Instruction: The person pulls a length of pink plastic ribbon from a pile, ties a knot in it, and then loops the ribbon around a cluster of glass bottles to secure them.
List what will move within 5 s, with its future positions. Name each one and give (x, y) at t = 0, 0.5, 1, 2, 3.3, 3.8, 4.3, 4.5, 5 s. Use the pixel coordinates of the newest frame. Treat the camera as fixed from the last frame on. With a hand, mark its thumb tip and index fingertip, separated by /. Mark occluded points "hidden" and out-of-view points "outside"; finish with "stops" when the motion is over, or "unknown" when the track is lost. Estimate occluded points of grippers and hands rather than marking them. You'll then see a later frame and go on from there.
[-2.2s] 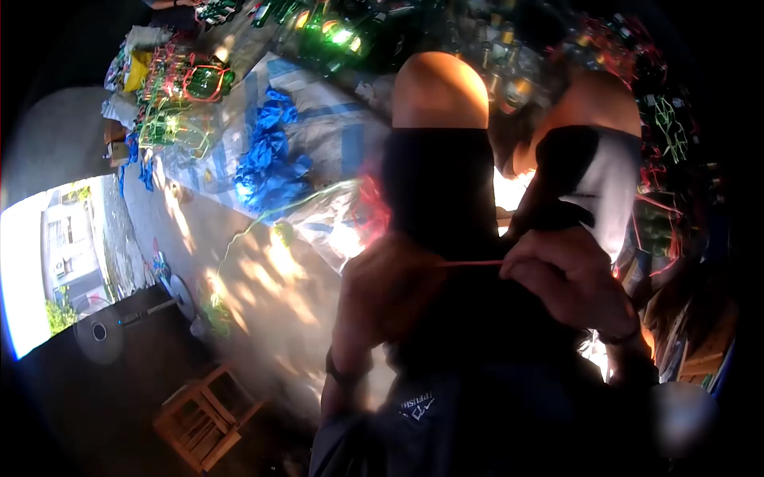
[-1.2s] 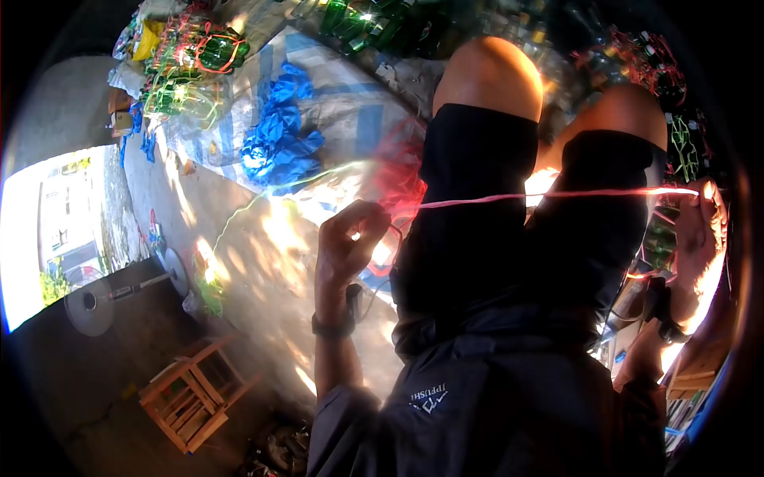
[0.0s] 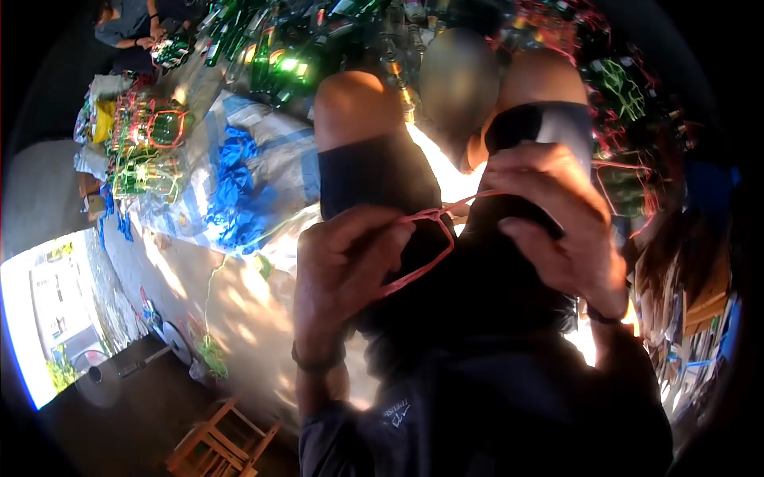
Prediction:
pink plastic ribbon: (444, 212) (503, 184) (521, 174) (500, 184) (489, 192) (483, 192) (485, 197) (482, 194) (473, 189)
left hand: (398, 227)/(402, 223) (428, 190)/(425, 171) (518, 204)/(517, 170) (490, 185)/(497, 170) (474, 194)/(479, 185) (479, 200)/(478, 192) (465, 185)/(469, 190) (464, 187)/(473, 192) (456, 180)/(467, 193)
right hand: (521, 214)/(508, 174) (516, 188)/(504, 194) (539, 187)/(528, 183) (512, 195)/(503, 176) (515, 188)/(510, 189) (496, 182)/(496, 184) (511, 195)/(515, 177) (495, 215)/(497, 201) (494, 203)/(496, 193)

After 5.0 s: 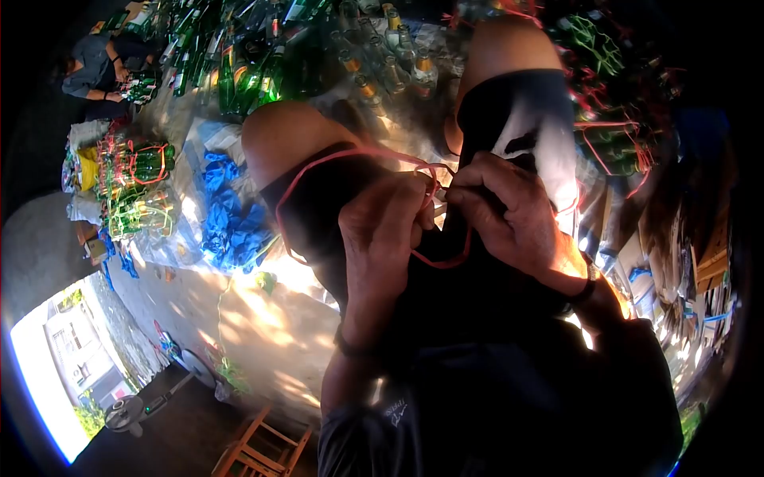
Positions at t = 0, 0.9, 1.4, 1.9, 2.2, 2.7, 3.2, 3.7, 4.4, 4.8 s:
pink plastic ribbon: (433, 186) (434, 185) (434, 180) (435, 197) (429, 195) (441, 184) (453, 179) (445, 182) (443, 183) (446, 188)
left hand: (412, 180)/(428, 192) (422, 186)/(428, 175) (428, 194)/(429, 182) (422, 201)/(430, 196) (414, 190)/(425, 188) (427, 197)/(433, 182) (449, 203)/(455, 183) (431, 198)/(435, 179) (425, 192)/(426, 174) (422, 190)/(428, 177)
right hand: (461, 196)/(460, 186) (453, 189)/(454, 186) (456, 185)/(456, 182) (448, 185)/(454, 179) (461, 197)/(455, 184) (442, 201)/(448, 176) (461, 190)/(457, 169) (458, 191)/(465, 169) (469, 194)/(453, 188) (478, 206)/(473, 213)

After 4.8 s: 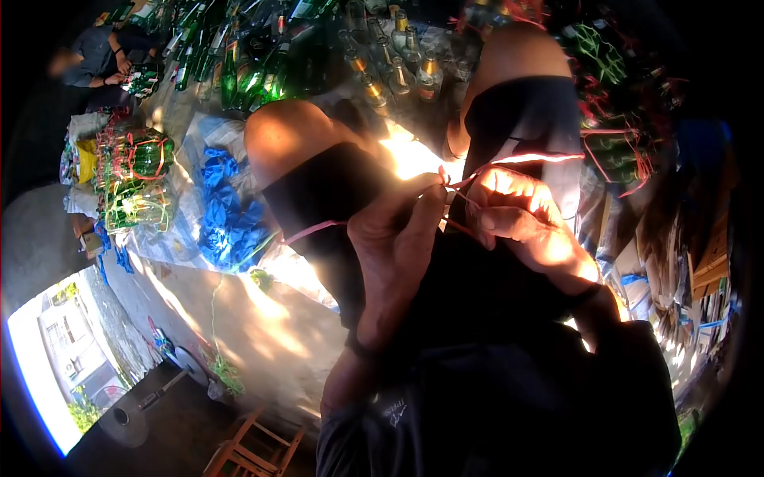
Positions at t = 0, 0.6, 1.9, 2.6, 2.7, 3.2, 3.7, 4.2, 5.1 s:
pink plastic ribbon: (456, 188) (462, 198) (468, 186) (467, 187) (464, 186) (460, 205) (472, 198) (464, 196) (471, 187)
left hand: (431, 190)/(438, 177) (418, 188)/(429, 181) (415, 186)/(426, 177) (413, 185)/(422, 175) (407, 186)/(417, 175) (425, 183)/(437, 175) (410, 187)/(420, 176) (396, 192)/(404, 180) (385, 191)/(395, 184)
right hand: (488, 208)/(483, 215) (531, 225)/(526, 229) (537, 175)/(517, 177) (531, 194)/(521, 210) (537, 195)/(519, 208) (485, 236)/(460, 221) (511, 214)/(489, 215) (521, 212)/(513, 209) (594, 192)/(588, 198)

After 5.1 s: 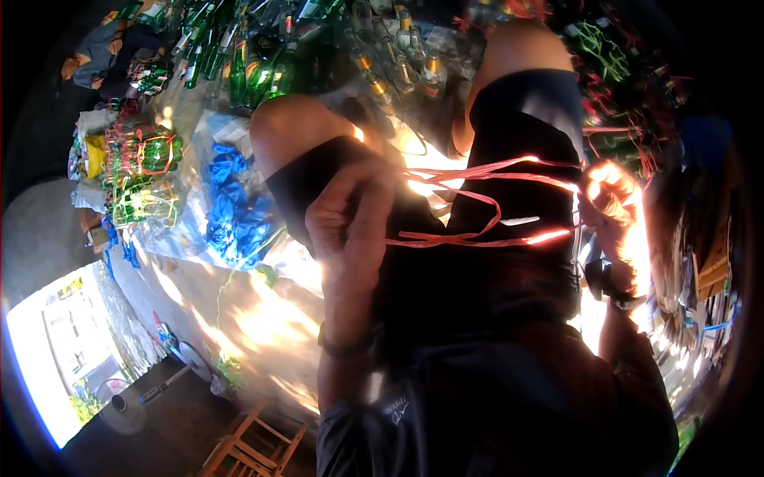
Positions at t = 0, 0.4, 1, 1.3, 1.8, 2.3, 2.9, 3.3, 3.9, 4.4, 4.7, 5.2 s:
pink plastic ribbon: (468, 174) (471, 182) (462, 199) (456, 203) (458, 200) (465, 212) (472, 195) (471, 194) (466, 219) (474, 205) (474, 207) (476, 200)
left hand: (384, 177)/(393, 170) (394, 187)/(405, 181) (418, 194)/(431, 190) (430, 196)/(439, 191) (436, 199)/(442, 186) (454, 195)/(452, 187) (460, 188)/(461, 187) (454, 185)/(453, 186) (435, 202)/(438, 211) (455, 219)/(457, 215) (455, 216)/(460, 216) (450, 212)/(461, 219)
right hand: (592, 180)/(587, 187) (558, 201)/(557, 187) (508, 202)/(504, 178) (475, 212)/(470, 200) (479, 204)/(479, 198) (482, 204)/(484, 203) (467, 222)/(481, 210) (457, 205)/(467, 194) (476, 193)/(471, 196) (490, 179)/(476, 160) (507, 183)/(486, 140) (541, 174)/(508, 118)

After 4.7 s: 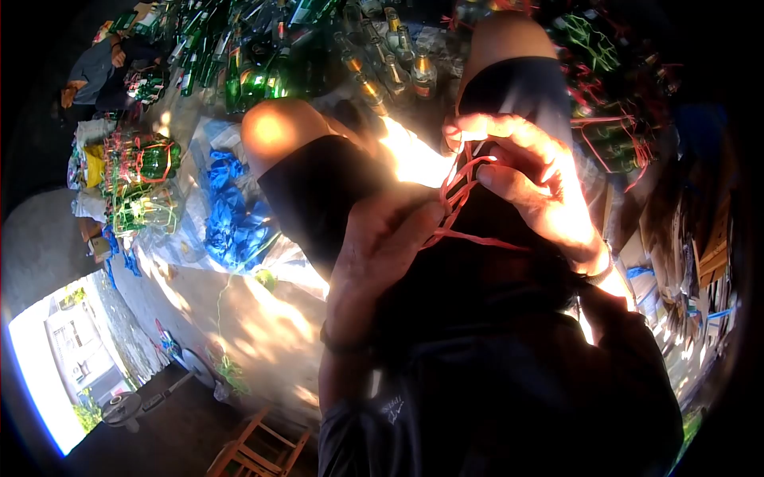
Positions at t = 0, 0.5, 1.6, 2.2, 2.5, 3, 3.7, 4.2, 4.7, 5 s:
pink plastic ribbon: (458, 193) (460, 186) (486, 173) (518, 154) (532, 144) (513, 154) (525, 164) (529, 174) (513, 168) (515, 162)
left hand: (440, 204)/(447, 204) (435, 200)/(447, 207) (434, 208)/(438, 203) (429, 197)/(436, 194) (384, 184)/(399, 195) (346, 182)/(365, 183) (331, 184)/(350, 186) (349, 168)/(371, 170) (327, 159)/(350, 165) (311, 158)/(334, 157)
right hand: (489, 167)/(465, 126) (521, 154)/(486, 103) (591, 99)/(576, 87) (595, 88)/(587, 74) (606, 87)/(601, 73) (605, 110)/(601, 100) (585, 120)/(576, 96) (477, 238)/(480, 205) (483, 227)/(476, 216) (481, 251)/(471, 240)

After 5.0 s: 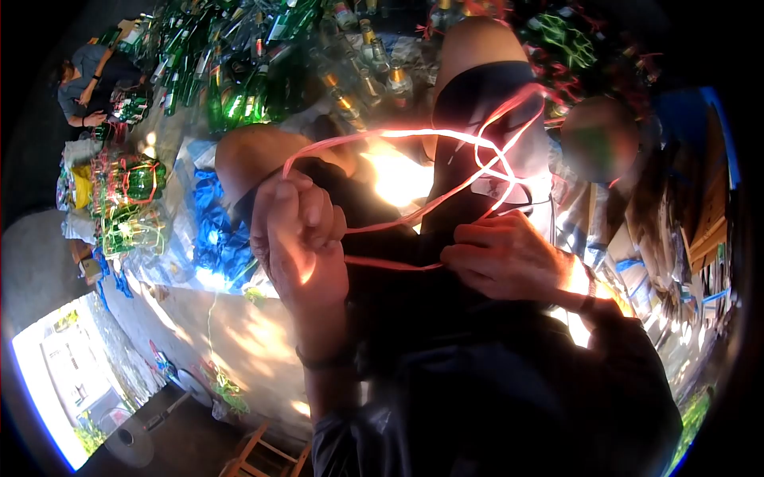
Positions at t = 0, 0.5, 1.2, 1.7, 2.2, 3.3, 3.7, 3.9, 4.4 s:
pink plastic ribbon: (483, 171) (495, 182) (488, 171) (486, 173) (489, 171) (506, 168) (489, 178) (479, 180) (448, 164)
left hand: (280, 182)/(303, 180) (289, 196)/(319, 190) (232, 204)/(251, 192) (253, 201)/(283, 208) (235, 215)/(276, 217) (354, 230)/(334, 194) (435, 191)/(424, 148) (440, 186)/(436, 177) (285, 163)/(310, 172)
right hand: (457, 261)/(446, 251) (524, 140)/(506, 112) (536, 142)/(532, 114) (507, 189)/(519, 160) (499, 188)/(505, 170) (540, 168)/(530, 160) (521, 179)/(516, 169) (516, 182)/(512, 173) (528, 170)/(526, 165)

